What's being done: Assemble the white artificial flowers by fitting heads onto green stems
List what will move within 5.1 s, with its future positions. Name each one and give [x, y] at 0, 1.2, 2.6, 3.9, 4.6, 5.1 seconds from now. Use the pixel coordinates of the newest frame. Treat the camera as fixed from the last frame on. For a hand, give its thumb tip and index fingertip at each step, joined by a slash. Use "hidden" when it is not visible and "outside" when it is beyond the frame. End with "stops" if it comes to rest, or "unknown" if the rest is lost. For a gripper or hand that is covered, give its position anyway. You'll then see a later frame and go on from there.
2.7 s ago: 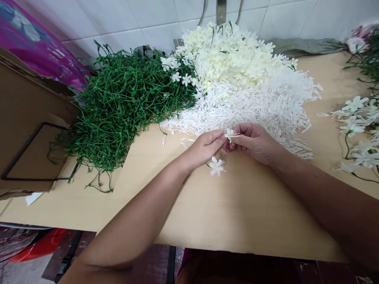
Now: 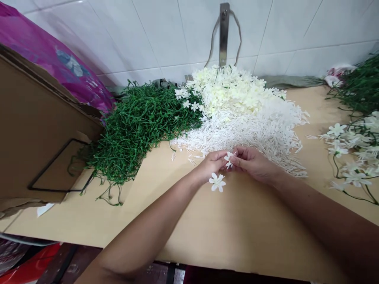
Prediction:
white flower head: hidden hidden [244, 106] [227, 151] [226, 152] [230, 153]
left hand: [239, 158]/[230, 164] [236, 157]/[235, 166] [235, 158]/[235, 167] [228, 147]/[225, 146] [232, 150]/[225, 148] [233, 154]/[229, 153]

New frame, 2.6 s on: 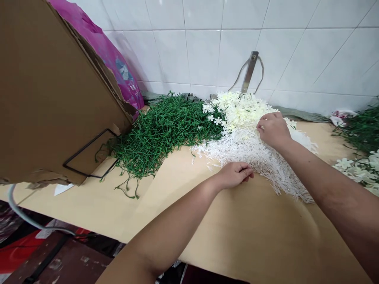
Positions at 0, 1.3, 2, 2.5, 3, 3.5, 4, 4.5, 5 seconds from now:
white flower head: [261, 128] [247, 163] stops
left hand: [253, 171]/[251, 179] [249, 160]/[244, 159] [252, 163]/[244, 161] [251, 167]/[247, 166] [248, 166]/[245, 163] [248, 166]/[245, 162] [248, 166]/[244, 162] [251, 166]/[245, 163] [252, 167]/[246, 162]
right hand: [259, 128]/[258, 132] [253, 166]/[249, 167] [251, 165]/[253, 165] [254, 164]/[255, 165] [254, 165]/[253, 166] [252, 166]/[250, 170] [254, 165]/[254, 167] [254, 164]/[252, 168] [253, 166]/[250, 169]

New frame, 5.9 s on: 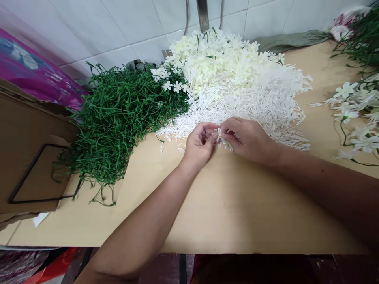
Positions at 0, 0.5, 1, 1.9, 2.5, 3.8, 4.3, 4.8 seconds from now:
white flower head: [219, 136] [219, 135] [223, 130] [216, 136] [219, 138] [220, 148] [219, 147] [223, 135]
forked green stem: hidden hidden hidden hidden hidden [158, 137] [154, 130] [193, 144]
left hand: [225, 134]/[217, 128] [225, 135]/[218, 128] [225, 135]/[218, 132] [217, 133]/[212, 137] [219, 137]/[215, 140] [151, 135]/[158, 129] [149, 122]/[155, 122] [188, 120]/[192, 130]
right hand: [226, 134]/[224, 137] [226, 135]/[226, 138] [221, 130]/[229, 127] [214, 141]/[226, 131] [219, 134]/[224, 133] [216, 153]/[223, 150] [214, 150]/[223, 148] [218, 137]/[226, 135]

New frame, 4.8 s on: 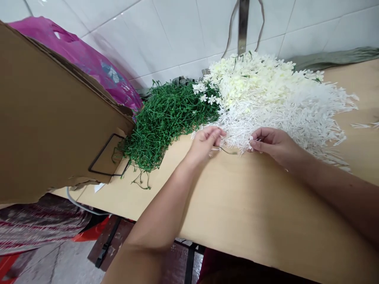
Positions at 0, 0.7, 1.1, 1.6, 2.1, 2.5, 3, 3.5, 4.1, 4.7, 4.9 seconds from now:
white flower head: [251, 144] [249, 143] [249, 143] [249, 142] [247, 144] [247, 146] [246, 147] [247, 149] [246, 151] [247, 148] [248, 147]
forked green stem: [221, 148] [230, 162] [226, 161] [225, 163] [228, 165] [228, 166] [229, 167] [227, 168] [230, 171] [235, 170] [236, 170]
left hand: [221, 128]/[222, 136] [245, 144]/[242, 153] [244, 136]/[238, 149] [246, 139]/[239, 150] [248, 141]/[237, 153] [248, 142]/[238, 153] [253, 142]/[242, 153] [253, 146]/[239, 155] [254, 148]/[241, 158] [257, 147]/[244, 156] [258, 147]/[245, 153]
right hand: [247, 144]/[253, 144] [250, 142]/[253, 143] [250, 141]/[255, 142] [250, 141]/[255, 143] [247, 144]/[254, 145] [248, 147]/[253, 148] [244, 151]/[253, 147] [246, 153]/[253, 150] [246, 156]/[252, 152] [248, 152]/[253, 150] [249, 150]/[255, 148]

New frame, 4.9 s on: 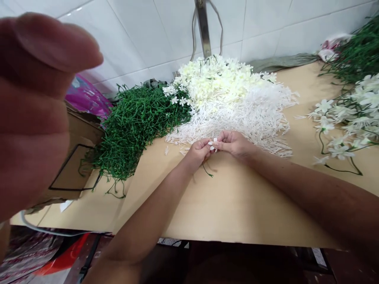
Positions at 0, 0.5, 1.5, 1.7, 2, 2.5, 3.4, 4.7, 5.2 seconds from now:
white flower head: [213, 144] [219, 133] [235, 166] [237, 163] [239, 169] stops
forked green stem: [204, 166] [208, 153] [209, 158] [211, 160] [212, 164] stops
white flower head: hidden hidden hidden hidden hidden hidden [211, 101] [230, 130] [230, 133]
left hand: [219, 143]/[212, 150] [213, 136]/[214, 141] [216, 143]/[217, 144] [214, 143]/[217, 144] [219, 148]/[217, 146] [208, 131]/[211, 133] [213, 102]/[212, 102] [232, 130]/[229, 129] [232, 131]/[230, 132]
right hand: [210, 147]/[219, 145] [218, 133]/[226, 135] [240, 126]/[239, 128] [236, 124]/[234, 122] [234, 121]/[232, 116] [261, 98]/[263, 98] [244, 120]/[244, 118] [233, 133]/[239, 134] [231, 137]/[239, 135]

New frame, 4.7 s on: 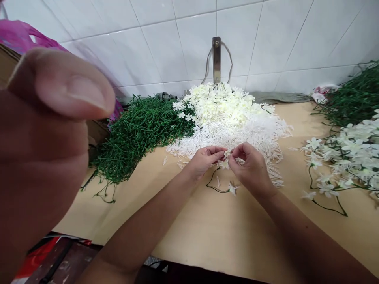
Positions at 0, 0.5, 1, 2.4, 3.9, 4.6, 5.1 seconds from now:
white flower head: [228, 154] [227, 157] [225, 155] [226, 154] [223, 154] [220, 158] [222, 157]
left hand: [230, 155]/[227, 152] [230, 156]/[227, 155] [228, 155]/[225, 154] [227, 155]/[223, 154] [223, 151]/[222, 152] stops
right hand: [230, 157]/[235, 159] [228, 161]/[235, 160] [225, 156]/[231, 156] [230, 154]/[233, 156] [224, 155]/[228, 152] [220, 158]/[227, 160] [219, 159]/[226, 160]

